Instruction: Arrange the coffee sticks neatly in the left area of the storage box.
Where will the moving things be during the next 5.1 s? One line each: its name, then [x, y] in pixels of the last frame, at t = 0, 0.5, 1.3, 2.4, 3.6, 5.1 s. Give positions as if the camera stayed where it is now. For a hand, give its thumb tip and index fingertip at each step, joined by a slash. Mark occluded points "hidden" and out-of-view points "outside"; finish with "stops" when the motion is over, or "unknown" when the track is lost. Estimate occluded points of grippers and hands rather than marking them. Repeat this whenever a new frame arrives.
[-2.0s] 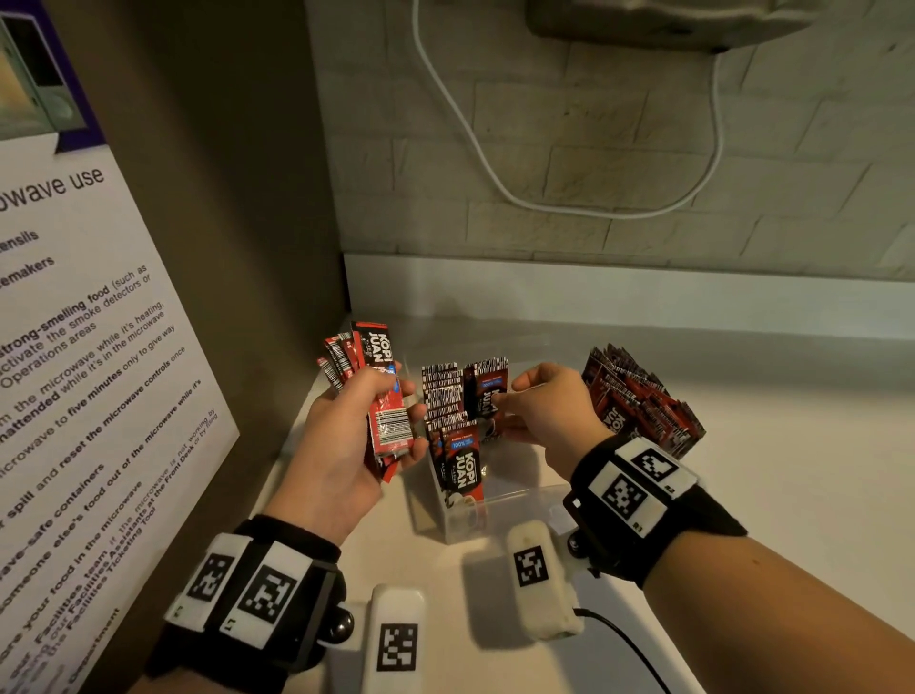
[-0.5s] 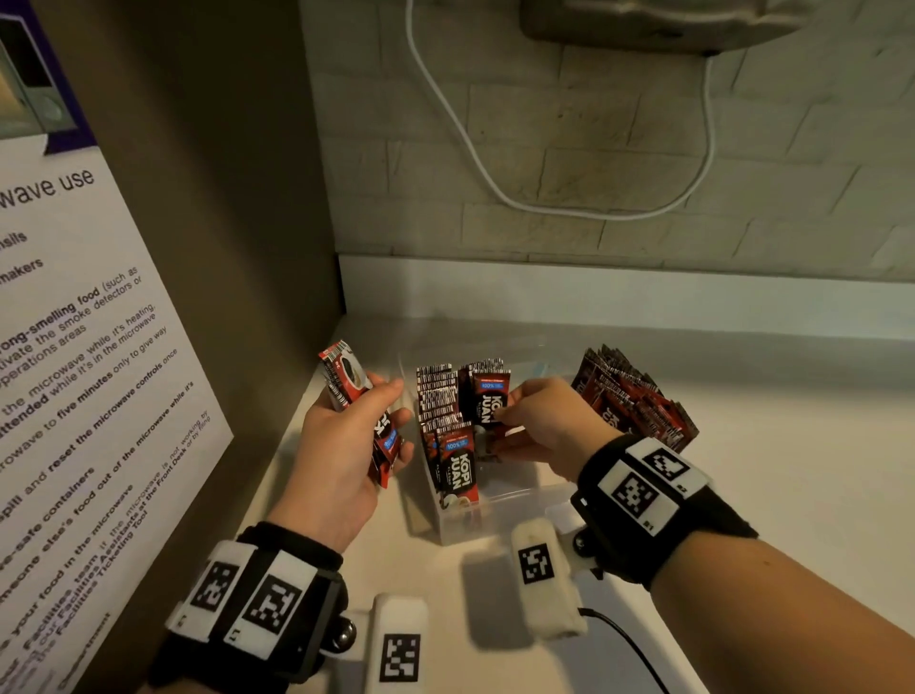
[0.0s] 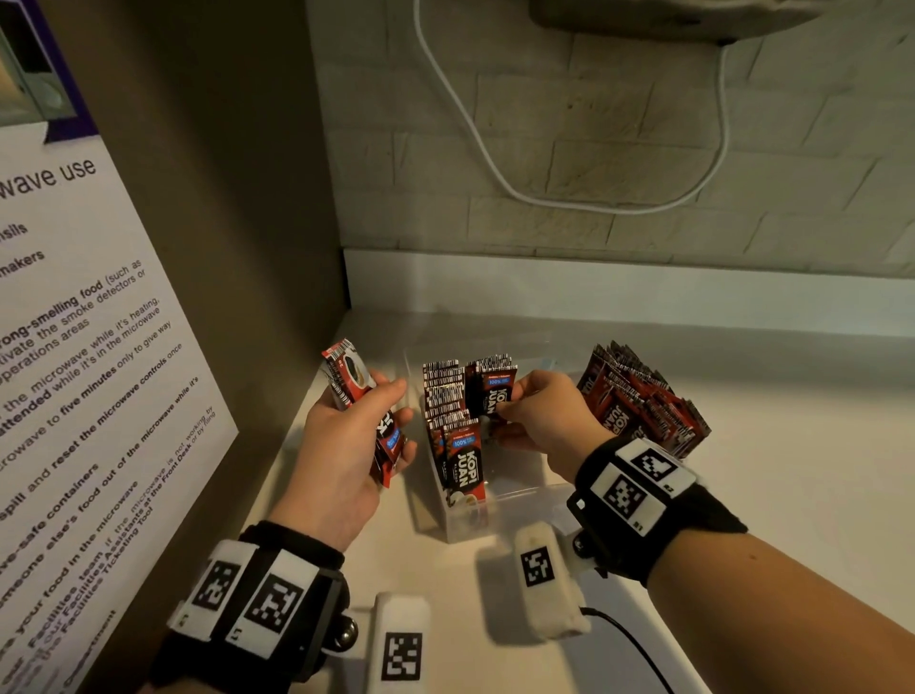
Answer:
bunch of red coffee sticks: [365, 406] [368, 405] [384, 388] [354, 394] [371, 395] [374, 376]
Kopi Juan coffee stick: hidden hidden [458, 381] [498, 408] [495, 411] hidden
left hand: [406, 379]/[389, 377] [410, 387]/[395, 376] [445, 405]/[431, 375] [399, 361]/[384, 368] [415, 378]/[415, 354] [406, 337]/[411, 349]
right hand: [496, 408]/[505, 398] [493, 412]/[508, 400] [473, 355]/[490, 344] [504, 421]/[514, 412] [512, 390]/[533, 377] [511, 365]/[515, 361]

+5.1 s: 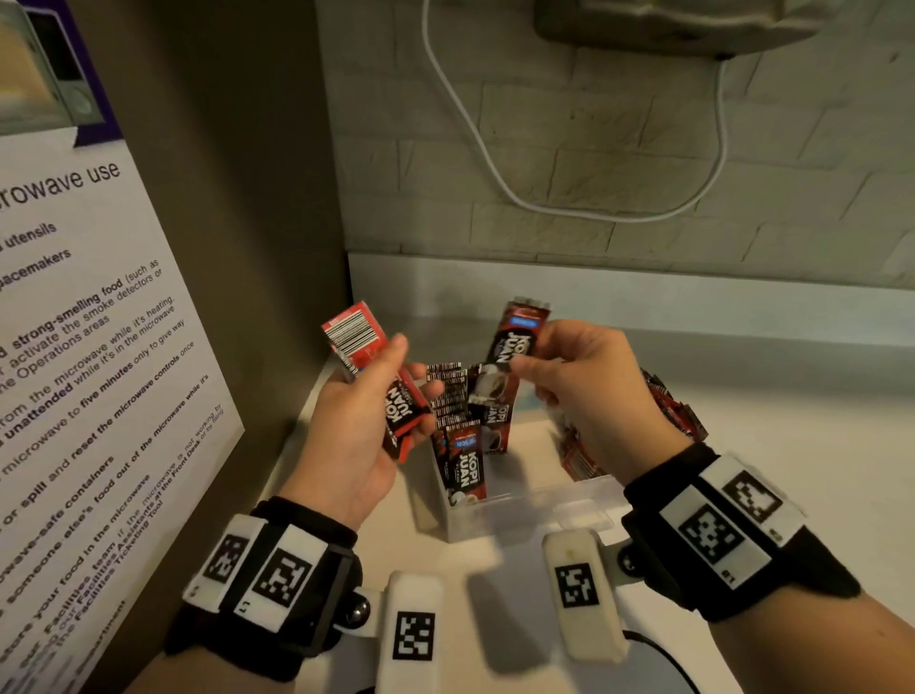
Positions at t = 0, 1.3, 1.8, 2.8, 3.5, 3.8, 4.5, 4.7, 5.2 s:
bunch of red coffee sticks: [379, 376] [373, 432] [380, 383] [383, 371] [356, 396] [361, 398] [380, 393] [407, 410] [378, 400]
Kopi Juan coffee stick: [509, 352] [499, 418] [500, 415] hidden hidden hidden hidden hidden hidden
Kopi Juan coffee stick: hidden hidden hidden [501, 384] [509, 430] [501, 422] stops
Kopi Juan coffee stick: hidden hidden hidden hidden hidden hidden [393, 376] [456, 388] [477, 373]
left hand: [411, 338]/[416, 350] [400, 396]/[403, 415] [414, 370]/[415, 357] [445, 355]/[417, 355] [403, 360]/[388, 369] [408, 362]/[399, 372] [417, 374]/[426, 351] [476, 404]/[464, 377] [442, 389]/[416, 359]
right hand: [513, 367]/[517, 363] [505, 428]/[520, 417] [512, 343]/[529, 334] [499, 401]/[502, 388] [519, 439]/[523, 432] [501, 436]/[522, 426] [513, 355]/[532, 354] [471, 354]/[483, 326] [498, 371]/[501, 332]

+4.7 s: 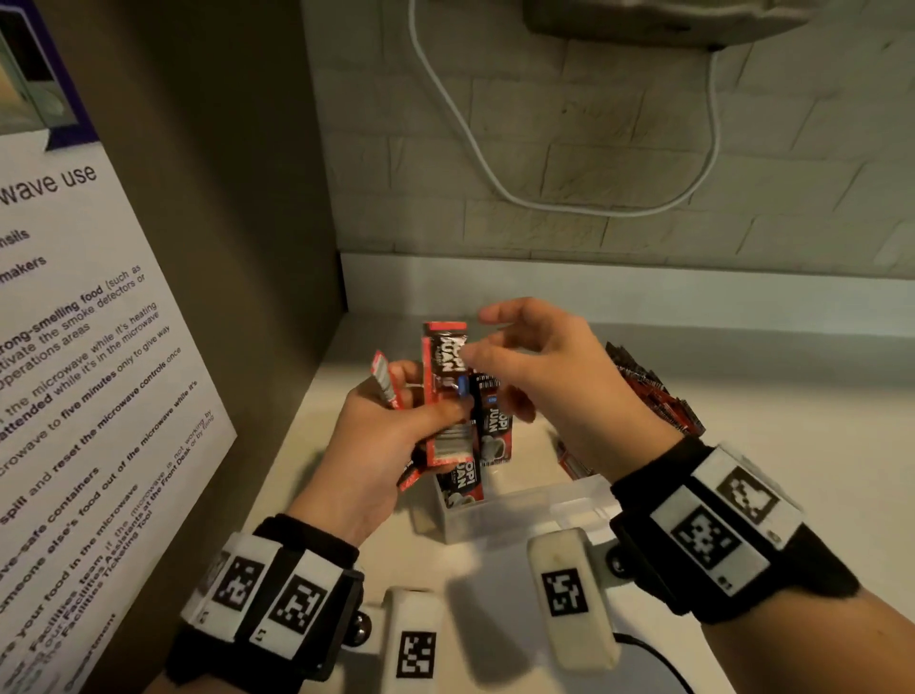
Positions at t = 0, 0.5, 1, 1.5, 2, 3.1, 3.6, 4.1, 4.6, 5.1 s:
bunch of red coffee sticks: [400, 412] [370, 403] [378, 391] [385, 391] [393, 427] hidden hidden hidden hidden hidden
Kopi Juan coffee stick: [449, 389] [470, 374] [472, 393] [487, 364] [536, 351] [499, 424] [499, 429] [499, 429] hidden hidden
Kopi Juan coffee stick: hidden hidden hidden hidden hidden [407, 373] [465, 381] [480, 392] [523, 407] [502, 431]
left hand: [471, 405]/[458, 378] [435, 391]/[409, 360] [449, 364]/[434, 343] [444, 364]/[431, 349] [414, 349]/[423, 352] [408, 386]/[422, 350] [461, 383]/[463, 340] [448, 375]/[433, 354] [459, 366]/[424, 319] [494, 425]/[467, 338]
right hand: [464, 354]/[476, 326] [492, 371]/[494, 331] [481, 435]/[494, 409] [494, 382]/[514, 370] [542, 354]/[541, 349] [505, 431]/[515, 417] [486, 324]/[498, 299] [521, 409]/[533, 403] [536, 427]/[543, 424] [512, 460]/[516, 441]

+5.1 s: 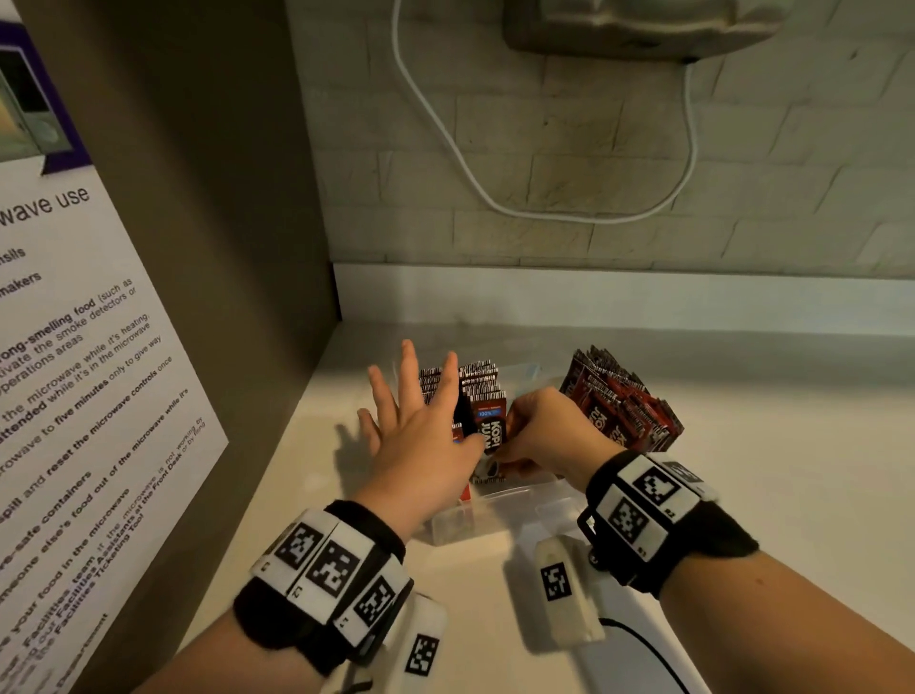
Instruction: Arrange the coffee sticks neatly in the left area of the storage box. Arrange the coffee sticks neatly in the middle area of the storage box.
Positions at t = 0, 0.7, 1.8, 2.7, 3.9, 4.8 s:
large pile of coffee sticks: [622, 402] [622, 402] [616, 398] [607, 400] [609, 409] [617, 429]
Kopi Juan coffee stick: [489, 434] [487, 431] [486, 412] [486, 412] [486, 412] hidden
left hand: [480, 427]/[452, 343] [491, 412]/[454, 330] [652, 461]/[586, 387] [600, 420]/[585, 385] [583, 413]/[581, 382] [576, 299]/[568, 308]
right hand: [499, 462]/[502, 444] [499, 439]/[512, 418] [632, 461]/[597, 343] [612, 436]/[575, 363] [599, 406]/[592, 346] [543, 404]/[533, 313]

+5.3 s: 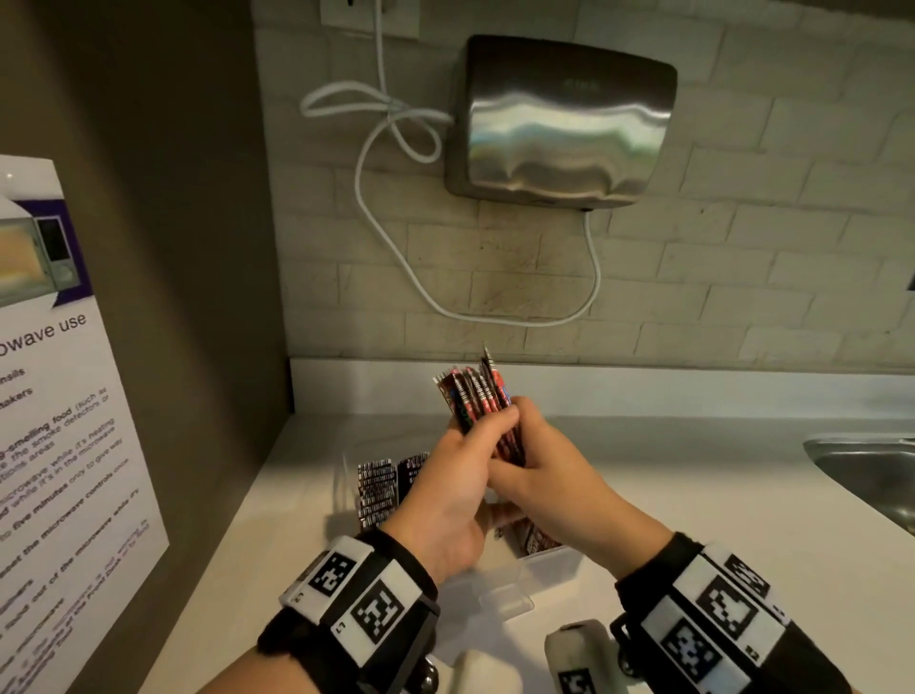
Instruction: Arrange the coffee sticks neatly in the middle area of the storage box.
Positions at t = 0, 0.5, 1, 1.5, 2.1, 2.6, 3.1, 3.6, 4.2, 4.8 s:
bunch of red coffee sticks: [482, 408] [460, 427] [369, 408] [297, 428] [291, 468] [344, 460] [302, 457] [315, 472] [337, 478] [325, 460]
Kopi Juan coffee stick: hidden hidden [460, 444] [452, 516] [433, 535] [432, 543] [432, 543] hidden hidden hidden
Kopi Juan coffee stick: hidden hidden [390, 403] [313, 426] [307, 465] [382, 463] [458, 485] [437, 544] stops
Kopi Juan coffee stick: hidden hidden hidden hidden hidden hidden [324, 448] [346, 462] [372, 471] [416, 455]
left hand: [519, 406]/[524, 402] [494, 447]/[504, 428] [441, 428]/[430, 417] [351, 414]/[346, 422] [348, 455]/[338, 457] [389, 474]/[383, 460] [341, 443]/[344, 445] [345, 472]/[345, 465] [369, 484]/[363, 471] [375, 450]/[373, 452]
right hand: [466, 457]/[475, 421] [479, 407]/[492, 394] [481, 466]/[488, 438] [467, 518]/[461, 510] [449, 540]/[453, 530] [433, 439]/[439, 449] [470, 472]/[468, 473] [454, 533]/[461, 530] [455, 492]/[471, 497] [447, 444]/[462, 439]

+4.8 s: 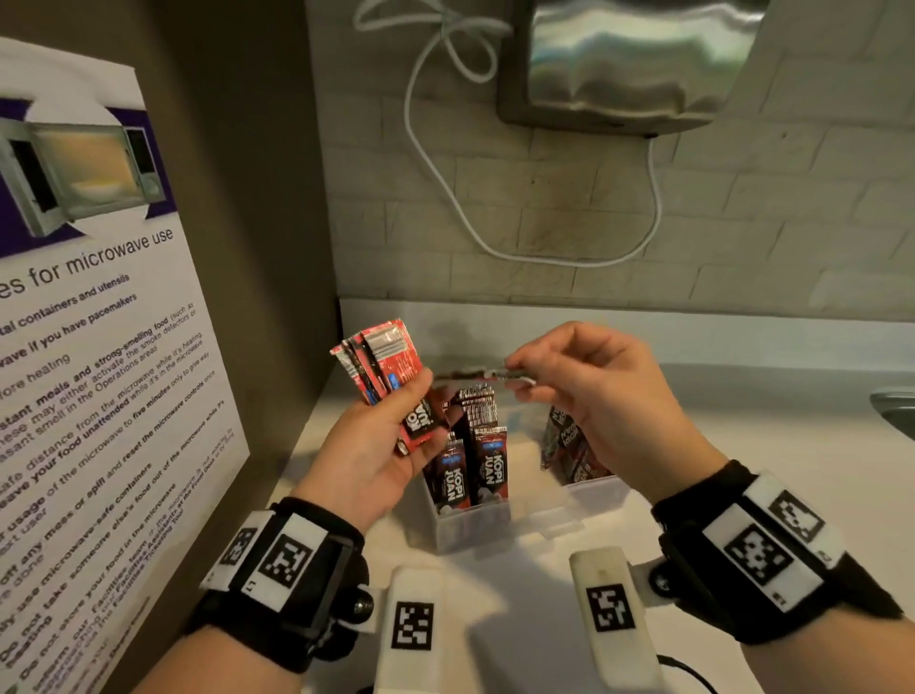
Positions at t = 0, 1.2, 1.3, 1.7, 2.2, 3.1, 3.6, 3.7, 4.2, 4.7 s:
bunch of red coffee sticks: [389, 381] [383, 402] [392, 406] [449, 412] [367, 372] [359, 398] [369, 419] [374, 420] [373, 419] [426, 409]
Kopi Juan coffee stick: [479, 376] [491, 467] stops
Kopi Juan coffee stick: hidden hidden hidden [490, 409] [467, 385] [519, 403] [508, 411] [507, 410] stops
left hand: [435, 374]/[433, 375] [419, 412]/[413, 400] [425, 418]/[419, 405] [484, 436]/[475, 417] [435, 365]/[416, 365] [416, 393]/[403, 392] [424, 418]/[413, 414] [429, 419]/[415, 417] [428, 419]/[418, 419] [468, 417]/[469, 410]
right hand: [513, 363]/[527, 359] [507, 456]/[507, 456] [508, 454]/[513, 451] [485, 374]/[495, 373] [507, 426]/[510, 413] [529, 398]/[524, 393] [512, 413]/[515, 407] [508, 413]/[514, 409] [508, 410]/[517, 407] [479, 376]/[486, 376]

